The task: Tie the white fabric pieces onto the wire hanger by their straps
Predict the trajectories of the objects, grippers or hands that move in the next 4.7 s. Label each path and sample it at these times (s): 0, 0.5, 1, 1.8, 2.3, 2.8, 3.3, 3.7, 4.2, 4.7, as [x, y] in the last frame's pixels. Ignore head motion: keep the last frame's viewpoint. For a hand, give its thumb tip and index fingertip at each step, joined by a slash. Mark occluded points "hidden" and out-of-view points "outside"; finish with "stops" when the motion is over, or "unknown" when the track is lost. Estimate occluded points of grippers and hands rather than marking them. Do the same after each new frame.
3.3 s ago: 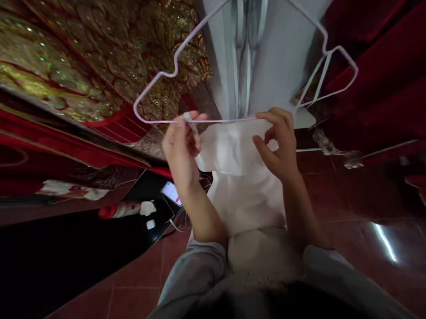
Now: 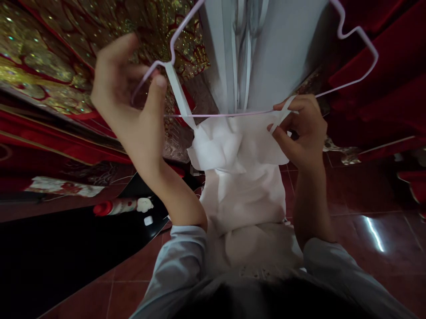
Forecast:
lilac wire hanger: [254, 60] [256, 51] [260, 54] [247, 57] [246, 62] [244, 60] [239, 57] [238, 61] [243, 58] [258, 59]
left hand: [156, 67]/[123, 44] [173, 99]/[183, 109] [178, 107]/[186, 113] [118, 102]/[133, 90] [186, 110]/[203, 120] [186, 111]/[202, 120] [183, 112]/[200, 121] [193, 113]/[204, 115] [121, 114]/[112, 103] [178, 88]/[170, 88]
right hand: [266, 126]/[275, 113] [344, 91]/[376, 66] unknown

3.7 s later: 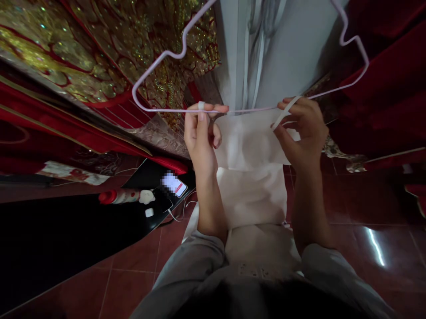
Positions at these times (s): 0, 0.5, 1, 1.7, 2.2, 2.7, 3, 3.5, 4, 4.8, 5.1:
lilac wire hanger: [252, 58] [257, 56] [272, 57] [280, 54] [278, 52] [281, 54] [263, 58] [269, 56] [250, 62] [263, 58] [267, 62]
left hand: [204, 107]/[214, 111] [134, 104]/[127, 92] [191, 82]/[183, 82] [184, 83]/[150, 71] [178, 97]/[178, 100] [185, 100]/[185, 106] [199, 113]/[206, 117] [127, 86]/[138, 73] [197, 107]/[208, 112] [211, 109]/[213, 116] [214, 109]/[220, 116]
right hand: [280, 126]/[282, 110] [276, 129]/[281, 112] [272, 132]/[283, 111] [268, 133]/[280, 114] [296, 106]/[309, 71] [346, 99]/[341, 81] [270, 129]/[268, 123] [278, 120]/[286, 118] [299, 126]/[313, 114] unknown

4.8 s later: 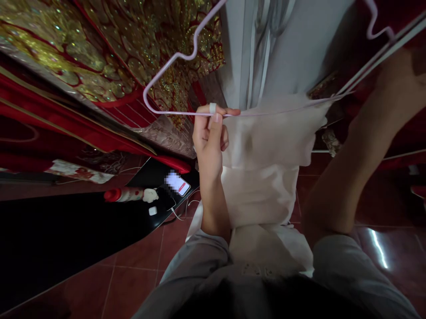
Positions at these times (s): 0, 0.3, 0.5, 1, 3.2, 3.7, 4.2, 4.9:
lilac wire hanger: [272, 58] [277, 63] [274, 63] [294, 58] [285, 62] [307, 62] [277, 62] [285, 69]
left hand: [219, 109]/[220, 116] [222, 109]/[226, 116] [214, 116]/[212, 108] [192, 86]/[181, 74] [176, 93]/[180, 100] [187, 101]/[191, 106] [145, 92]/[173, 78] [154, 112]/[149, 96]

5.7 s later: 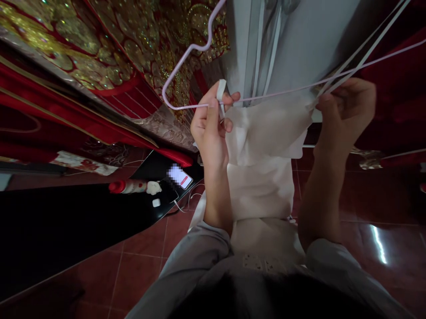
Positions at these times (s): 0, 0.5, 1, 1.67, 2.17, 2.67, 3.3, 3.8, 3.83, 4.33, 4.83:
lilac wire hanger: [293, 53] [282, 52] [290, 50] [309, 46] [320, 42] [314, 42] [295, 35] [309, 41] [310, 42] [291, 45] [290, 48]
left hand: [212, 96]/[221, 87] [203, 92]/[213, 88] [207, 91]/[216, 85] [86, 100]/[145, 57] [187, 95]/[217, 115] [186, 91]/[201, 100] [166, 93]/[192, 102] [180, 93]/[204, 106] [181, 94]/[205, 106] [97, 52]/[181, 54] [201, 94]/[213, 103]

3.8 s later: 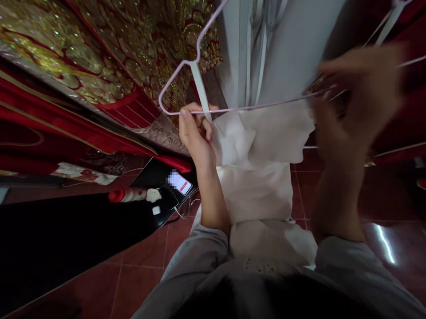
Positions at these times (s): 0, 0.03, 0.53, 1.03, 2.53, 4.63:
lilac wire hanger: [290, 57] [291, 57] [275, 59] [274, 63] [283, 61] [289, 51]
left hand: [178, 105]/[200, 115] [179, 105]/[201, 115] [105, 76]/[177, 74] [197, 104]/[209, 112] [205, 103]/[212, 108] [193, 97]/[194, 108]

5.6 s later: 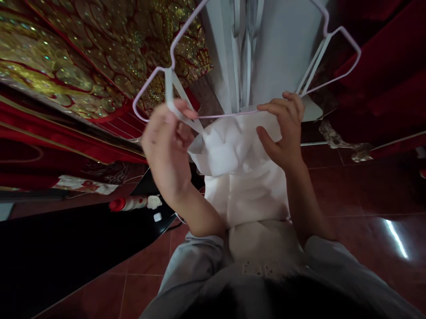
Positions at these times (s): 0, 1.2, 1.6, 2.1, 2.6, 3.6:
lilac wire hanger: [246, 62] [243, 54] [251, 63] [256, 63] [260, 63] [266, 61]
left hand: [162, 106]/[185, 104] [180, 111]/[194, 119] [194, 118]/[205, 115] [167, 90]/[152, 79] [173, 104]/[166, 101] [185, 110]/[193, 110]
right hand: [259, 130]/[257, 111] [365, 42]/outside [273, 116]/[280, 90] [271, 122]/[277, 105] [265, 126]/[269, 105] [309, 75]/[335, 14]

